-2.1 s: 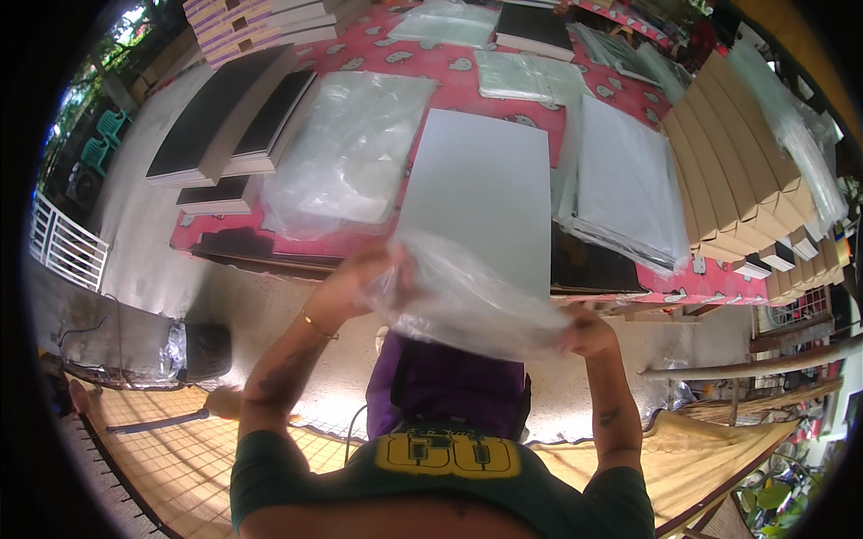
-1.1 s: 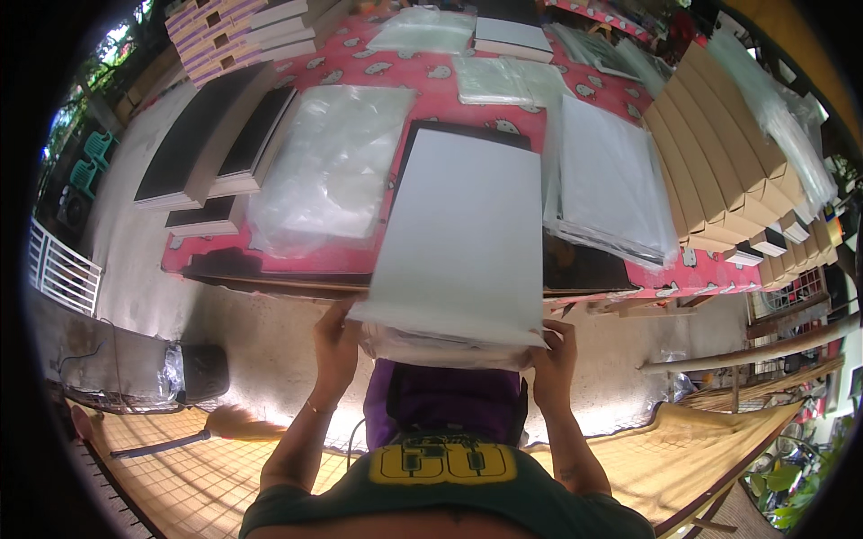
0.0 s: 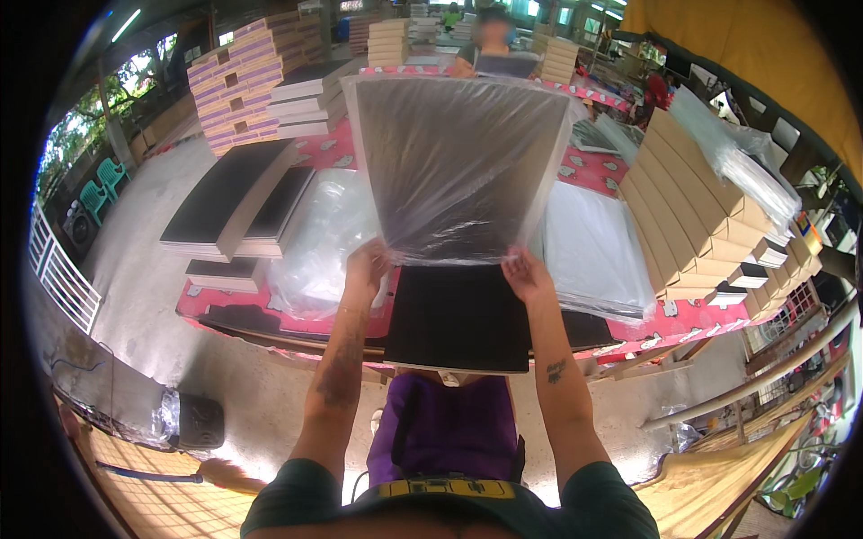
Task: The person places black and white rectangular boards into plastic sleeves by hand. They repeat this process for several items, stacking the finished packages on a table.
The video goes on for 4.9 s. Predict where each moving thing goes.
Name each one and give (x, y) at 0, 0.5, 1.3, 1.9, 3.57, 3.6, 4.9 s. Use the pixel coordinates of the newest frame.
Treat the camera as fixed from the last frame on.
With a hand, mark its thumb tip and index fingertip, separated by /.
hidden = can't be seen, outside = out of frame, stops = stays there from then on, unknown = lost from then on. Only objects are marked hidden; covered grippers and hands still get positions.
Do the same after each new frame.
black and white rectangular board: (458, 168) (457, 134) (585, 236) (571, 240) stops
clear plastic sleeve: (458, 168) (459, 135) (586, 236) (571, 240) stops
clear plastic sleeve: hidden hidden hidden (337, 242) (468, 321) (460, 320) (485, 293)
left hand: (383, 238)/(382, 230) (384, 149)/(387, 136) (545, 269)/(547, 276) (349, 247)/(341, 238) (352, 276)/(352, 278) (314, 260)/(317, 260) (451, 310)/(445, 289)
right hand: (529, 242)/(523, 241) (559, 240)/(547, 233) (643, 280)/(648, 280) (507, 283)/(526, 257) (613, 337)/(600, 321) (637, 331)/(622, 318) (495, 321)/(491, 305)

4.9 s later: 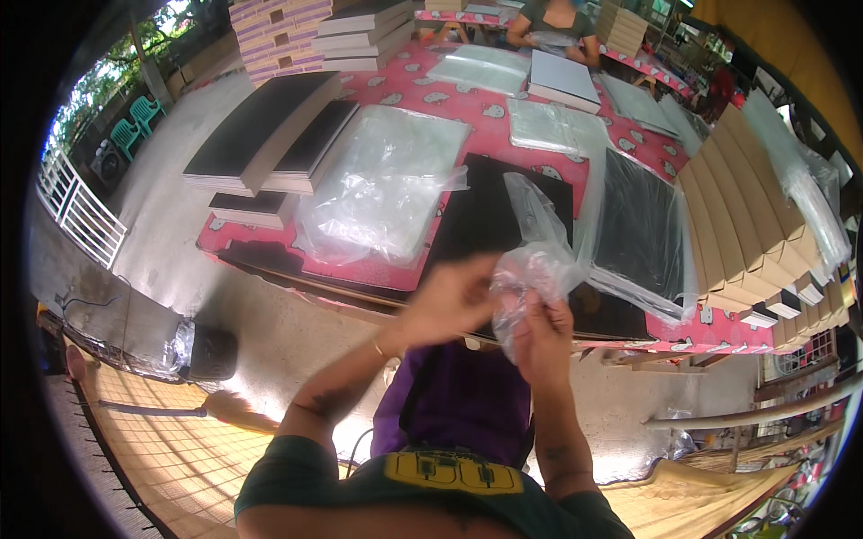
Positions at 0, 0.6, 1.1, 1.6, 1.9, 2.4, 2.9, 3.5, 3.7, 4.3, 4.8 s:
black and white rectangular board: (494, 232) (494, 232) (494, 232) (494, 232) (494, 232) (507, 247) (504, 292) (548, 143) (540, 129) (658, 221) (649, 227)
clear plastic sleeve: (533, 263) (516, 276) (537, 264) (495, 311) (483, 317) (478, 356) (492, 368) (548, 143) (541, 129) (658, 221) (649, 227)
left hand: (491, 276)/(488, 251) (467, 273)/(467, 268) (450, 255)/(436, 254) (428, 221)/(443, 237) (429, 294)/(440, 312) (402, 334)/(409, 307) (375, 320)/(375, 307) (428, 214)/(432, 213) (444, 192)/(441, 194) (610, 245)/(613, 249) (574, 277)/(573, 279)
right hand: (539, 298)/(537, 278) (550, 306)/(554, 274) (586, 306)/(598, 298) (588, 364)/(571, 350) (583, 369)/(561, 350) (546, 379)/(563, 344) (608, 378)/(609, 347) (586, 258)/(582, 257) (586, 244)/(580, 246) (705, 290)/(707, 288) (624, 266)/(638, 257)

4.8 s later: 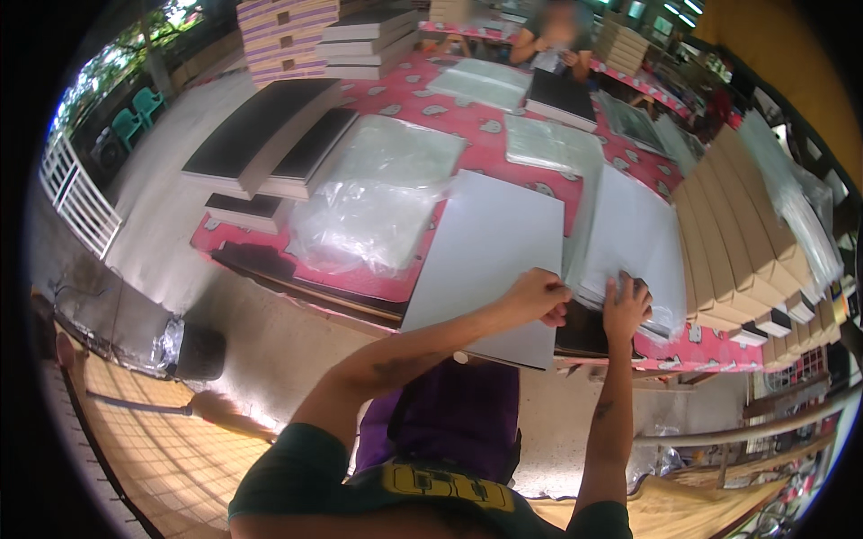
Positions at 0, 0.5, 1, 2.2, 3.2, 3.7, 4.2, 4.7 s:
black and white rectangular board: (636, 243) (616, 241) stops
clear plastic sleeve: (636, 243) (616, 241) stops
black and white rectangular board: (488, 256) (488, 256) (488, 256) (488, 256) (488, 256) (482, 269) (529, 150) (526, 150)
clear plastic sleeve: (378, 189) (407, 237) (495, 272) (411, 276) (458, 396) (467, 364) (531, 155) (529, 151)
left hand: (559, 292)/(559, 294) (435, 184)/(437, 177) (502, 272)/(493, 260) (331, 247)/(321, 251) (375, 380)/(379, 380) (387, 349)/(394, 324) (371, 146)/(386, 116) (433, 194)/(434, 175)
right hand: (611, 282)/(625, 272) (414, 281)/(438, 246) (534, 274)/(523, 270) (523, 275)/(548, 251) (572, 396)/(551, 384) (546, 378)/(552, 359) (665, 231)/(652, 204) (566, 261)/(562, 259)

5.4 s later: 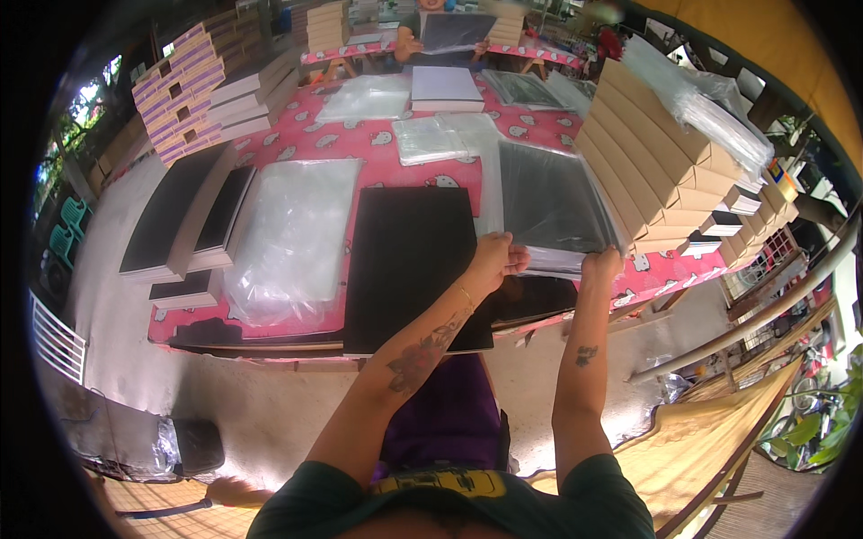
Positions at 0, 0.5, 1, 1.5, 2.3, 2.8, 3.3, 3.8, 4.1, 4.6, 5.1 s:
clear plastic sleeve: hidden (289, 245) (295, 242) (308, 242) (391, 275) (396, 270) (393, 263) (394, 162) (367, 200) (386, 311) (433, 376)
left hand: (507, 232)/(511, 240) (471, 266)/(474, 271) (315, 201)/(314, 197) (360, 205)/(363, 207) (415, 278)/(406, 250) (372, 261)/(372, 260) (343, 266)/(357, 255) (321, 202)/(286, 175) (274, 213)/(259, 197) (328, 284)/(339, 293) (344, 383)/(358, 387)
right hand: (615, 239)/(623, 237) (543, 237)/(561, 224) (343, 248)/(360, 203) (348, 261)/(352, 233) (418, 263)/(413, 258) (431, 258)/(431, 249) (420, 217)/(407, 207) (475, 182)/(493, 169) (461, 212)/(477, 202) (473, 312)/(466, 311) (524, 353)/(503, 362)

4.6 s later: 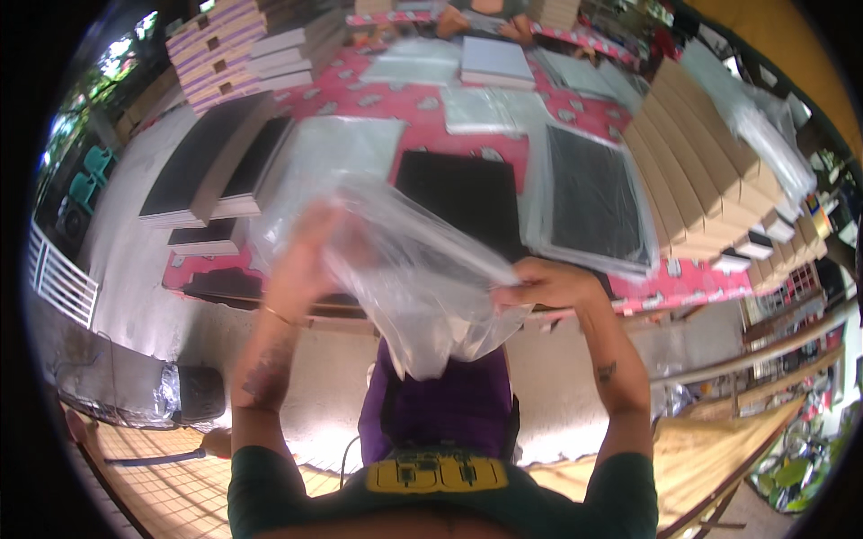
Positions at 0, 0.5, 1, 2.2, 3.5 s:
black and white rectangular board: (456, 216) (456, 216) (456, 216) (463, 129) (604, 191)
clear plastic sleeve: (421, 276) (445, 342) (420, 350) (460, 128) (606, 191)
left hand: (363, 241)/(372, 252) (364, 348)/(379, 353) (353, 351)/(369, 331) (377, 215)/(381, 207) (564, 236)/(564, 231)
right hand: (511, 288)/(501, 287) (552, 338)/(528, 344) (520, 367)/(517, 355) (530, 230)/(522, 228) (646, 242)/(666, 239)

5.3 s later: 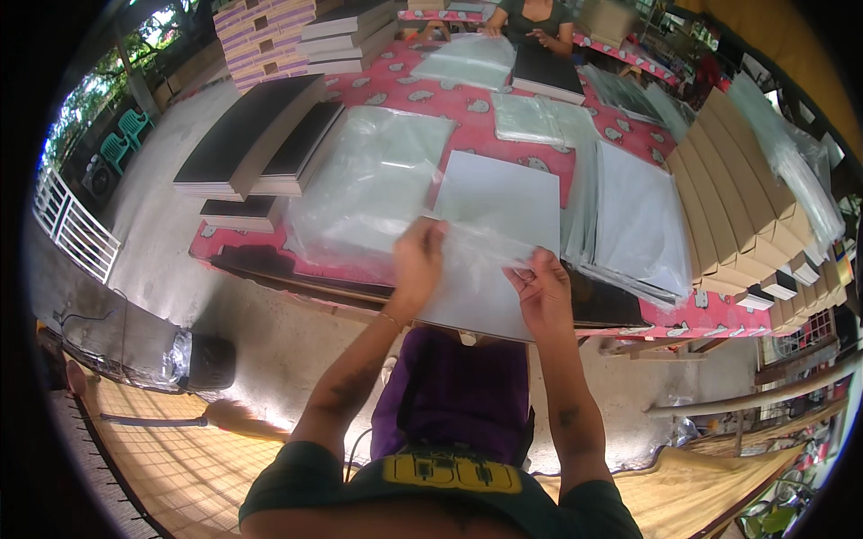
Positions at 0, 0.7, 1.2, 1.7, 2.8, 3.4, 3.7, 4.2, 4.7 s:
black and white rectangular board: (492, 236) (492, 236) (492, 236) (492, 236) (508, 135) (617, 123) (639, 187) (644, 214) (635, 217)
clear plastic sleeve: (452, 249) (485, 241) (525, 305) (473, 354) (507, 135) (614, 123) (638, 187) (644, 214) (635, 217)
left hand: (451, 235)/(448, 235) (413, 224)/(412, 204) (429, 297)/(427, 303) (388, 328)/(398, 309) (404, 212)/(406, 203) (551, 166)/(552, 178) (584, 225)/(580, 238) (603, 247)/(597, 231) (377, 205)/(381, 183)
right hand: (535, 256)/(525, 245) (577, 270)/(586, 274) (595, 287)/(576, 292) (553, 371)/(557, 341) (565, 235)/(559, 230) (673, 222)/(673, 219) (681, 257)/(685, 258) (681, 272)/(696, 288) (678, 273)/(688, 300)

